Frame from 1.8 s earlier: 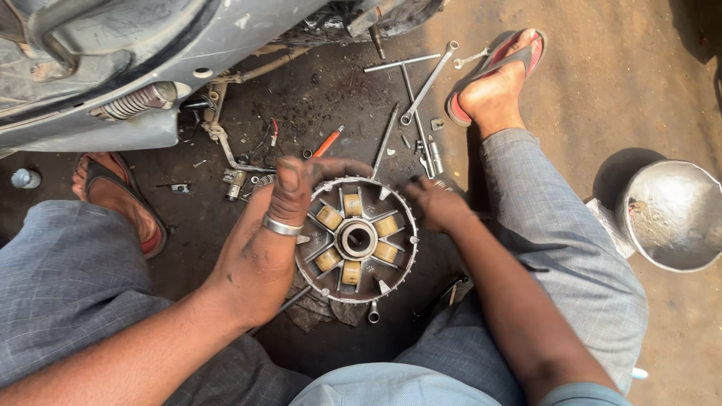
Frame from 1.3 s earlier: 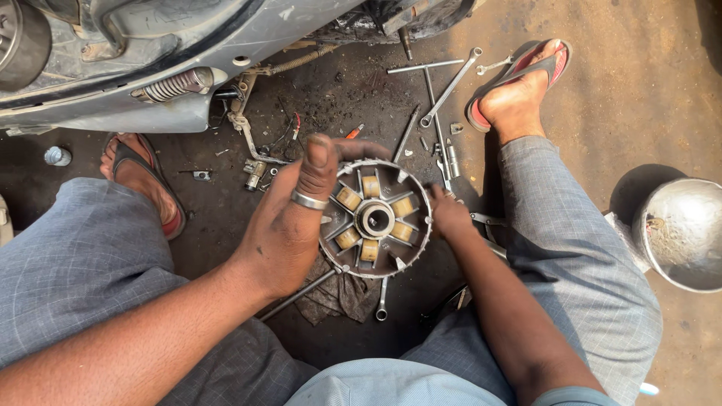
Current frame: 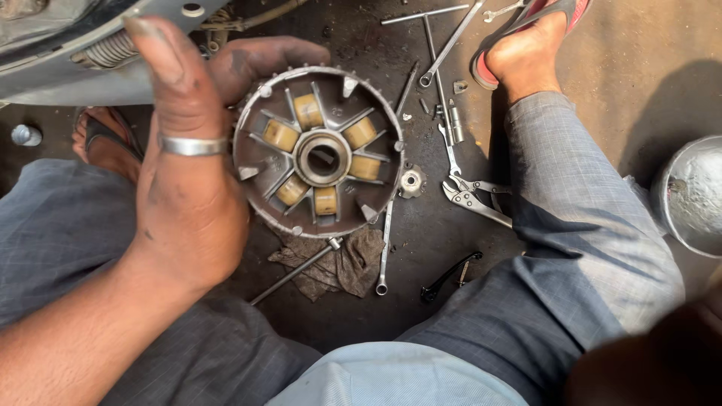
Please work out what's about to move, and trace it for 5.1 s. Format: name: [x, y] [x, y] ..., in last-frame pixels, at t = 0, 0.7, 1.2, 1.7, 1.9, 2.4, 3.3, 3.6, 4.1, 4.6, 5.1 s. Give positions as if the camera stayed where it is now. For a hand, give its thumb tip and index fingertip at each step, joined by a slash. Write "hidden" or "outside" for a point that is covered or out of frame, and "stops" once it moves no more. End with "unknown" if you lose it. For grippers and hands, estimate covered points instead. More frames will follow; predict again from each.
round metal variator pulley with yellow rollers: [319, 152] [317, 142] [322, 153] [340, 159] [343, 180] [345, 230] [350, 240] [345, 250] [336, 238] [336, 254] [354, 258]
silver notched ramp plate: [411, 180] hidden hidden hidden [432, 140] [402, 138] [415, 151] [412, 170] [402, 147] [413, 173] [434, 180]
cylindrical steel bushing sleeve: [323, 159] [325, 143] [332, 154] [349, 159] [348, 184] [344, 231] [344, 241] [338, 251] [326, 240] [325, 259] [346, 262]
left hand: [154, 82]/[313, 73] [140, 41]/[337, 66] [204, 36]/[347, 82] [286, 58]/[348, 85] [331, 90]/[345, 122] [372, 156]/[364, 163] [373, 159]/[380, 172] [373, 173]/[379, 180] [356, 153]/[371, 165] [370, 183]/[374, 190] [395, 189]/[384, 201]
right hand: [477, 105]/[507, 45] [404, 227]/[405, 229] [405, 178]/[408, 166] [440, 173]/[441, 165] [446, 144]/[440, 143] [441, 138]/[420, 132] [468, 105]/[452, 87] [447, 120]/[439, 116] [424, 219]/[431, 87] [416, 232]/[433, 95] [430, 232]/[464, 112]

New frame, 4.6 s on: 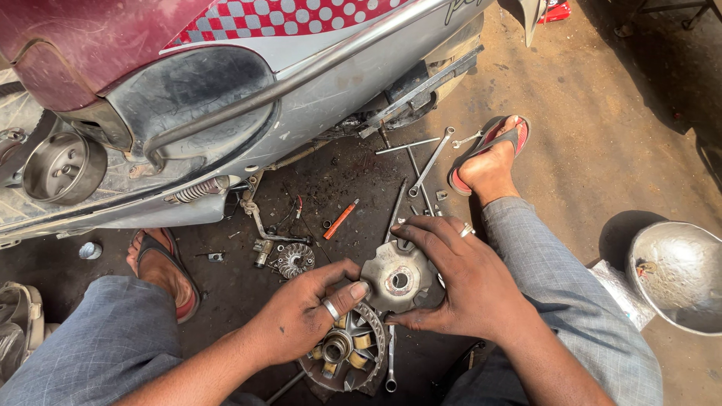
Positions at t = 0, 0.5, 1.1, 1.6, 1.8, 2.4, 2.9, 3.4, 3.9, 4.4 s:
round metal variator pulley with yellow rollers: [341, 346] [355, 349] [360, 366] [356, 375] [351, 381] [350, 379] [357, 371] [367, 299] [375, 293] [373, 287]
silver notched ramp plate: [398, 279] [415, 283] [419, 300] [420, 298] [414, 313] [411, 316] [424, 278] [392, 325] [376, 300] [374, 290]
cylindrical steel bushing sleeve: [333, 351] [349, 353] [350, 369] [342, 379] [332, 388] [331, 388] [344, 372] hidden hidden hidden
left hand: [364, 289]/[369, 294] [382, 293]/[376, 302] [394, 326]/[400, 316] [383, 325]/[400, 323] [379, 334]/[403, 327] [381, 324]/[405, 319] [365, 280]/[388, 293] [339, 243]/[374, 271] [345, 243]/[364, 249] [339, 244]/[365, 248]
right hand: [402, 326]/[401, 228] [412, 326]/[424, 237] [409, 337]/[425, 256] [415, 348]/[425, 245] [414, 366]/[426, 257] [406, 358]/[429, 275] [418, 323]/[430, 231] [397, 376]/[399, 275] [381, 350]/[403, 273] [370, 344]/[392, 263]

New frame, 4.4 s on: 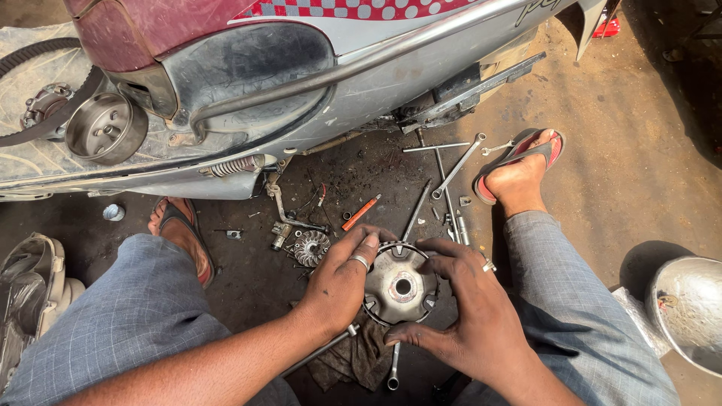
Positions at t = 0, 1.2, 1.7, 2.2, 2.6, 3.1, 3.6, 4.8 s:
round metal variator pulley with yellow rollers: [399, 284] [390, 284] [385, 289] [391, 307] [384, 323] [375, 336] [386, 291] [407, 279]
silver notched ramp plate: [402, 288] [391, 286] [385, 290] [389, 309] [381, 324] [367, 336] [383, 294] [408, 279]
left hand: [371, 237]/[395, 244] [399, 282]/[389, 246] [400, 290]/[386, 250] [405, 314]/[400, 270] [400, 317]/[410, 274] [375, 321]/[399, 296] [389, 269]/[389, 247] [402, 261]/[401, 228]
right hand: [393, 341]/[425, 263] [415, 277]/[400, 250] [429, 254]/[393, 256] [414, 267]/[385, 284] [406, 268]/[379, 276] [431, 257]/[403, 289] [433, 265]/[424, 282] [431, 267]/[416, 294]

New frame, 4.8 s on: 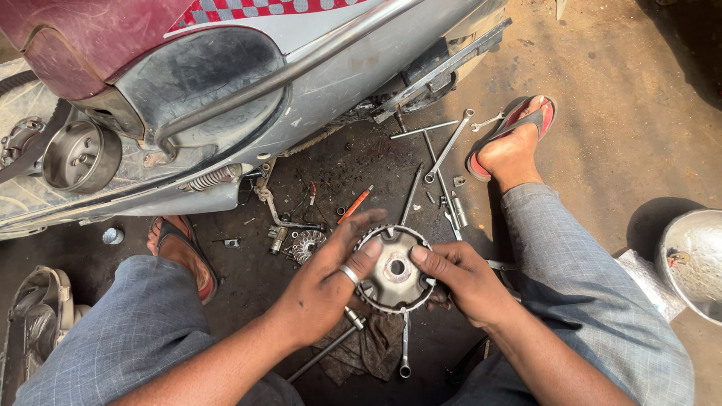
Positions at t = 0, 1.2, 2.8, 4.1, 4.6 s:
round metal variator pulley with yellow rollers: [395, 268] [389, 241] hidden [148, 238] [251, 288]
cylindrical steel bushing sleeve: hidden [421, 261] hidden [154, 233] [260, 290]
dirty brown rag: [363, 347] [363, 347] hidden [429, 316] [395, 283]
left hand: [382, 252]/[382, 218] [375, 258]/[372, 239] unknown
right hand: [420, 253]/[409, 282] [429, 289]/[434, 255] [520, 174]/[534, 166] [426, 304]/[455, 242] [367, 271]/[353, 231]

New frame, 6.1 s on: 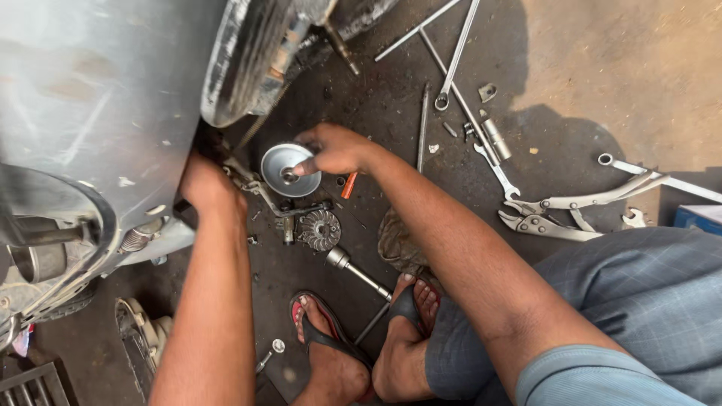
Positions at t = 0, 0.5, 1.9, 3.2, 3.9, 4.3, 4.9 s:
round metal variator pulley with yellow rollers: [290, 170] [301, 177] [203, 175] hidden hidden hidden hidden
cylindrical steel bushing sleeve: [289, 175] [300, 181] [201, 185] hidden hidden hidden hidden
left hand: [176, 133]/[184, 133] [162, 100]/[164, 107] [206, 198]/[206, 199] [185, 142]/[190, 134] [184, 135]/[183, 121] [178, 123]/[171, 112] [142, 129]/[142, 112]
right hand: [295, 177]/[291, 145] [307, 182]/[303, 156] [218, 183]/[200, 142] [203, 104]/[203, 89] [244, 66]/[249, 49] [306, 122]/[308, 115] [314, 136]/[317, 134]

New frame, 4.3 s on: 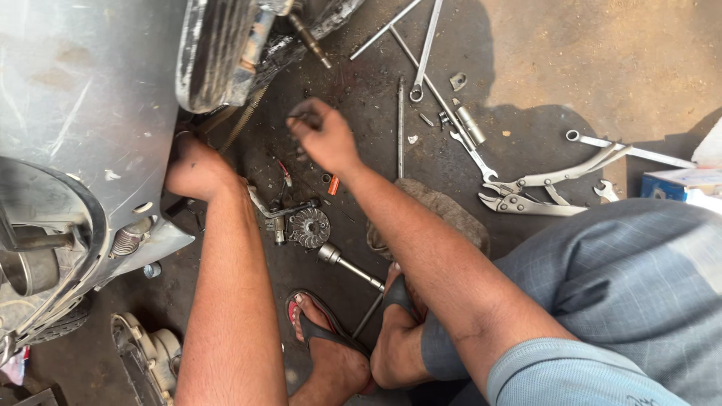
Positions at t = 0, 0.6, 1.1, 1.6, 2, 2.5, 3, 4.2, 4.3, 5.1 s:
finned metal fan disc: [309, 228] [309, 228] [309, 228] [309, 228] [309, 228] [309, 228] [309, 228] [309, 228] [303, 229] [200, 140]
left hand: [161, 129]/[154, 119] [125, 136]/[125, 120] [176, 135]/[139, 129] [173, 134]/[175, 147] [174, 128]/[194, 152] [216, 131]/[225, 147] [344, 270]/[326, 258] [288, 230]/[275, 231] [278, 232]/[268, 228] [185, 160]/[206, 158]
right hand: [287, 119]/[289, 113] [296, 132]/[299, 131] [319, 136]/[324, 134] [334, 125]/[338, 123] [341, 124]/[345, 121] [366, 149]/[378, 137] [370, 212]/[365, 183] [306, 220]/[325, 193] [299, 220]/[314, 198] [191, 128]/[193, 85]

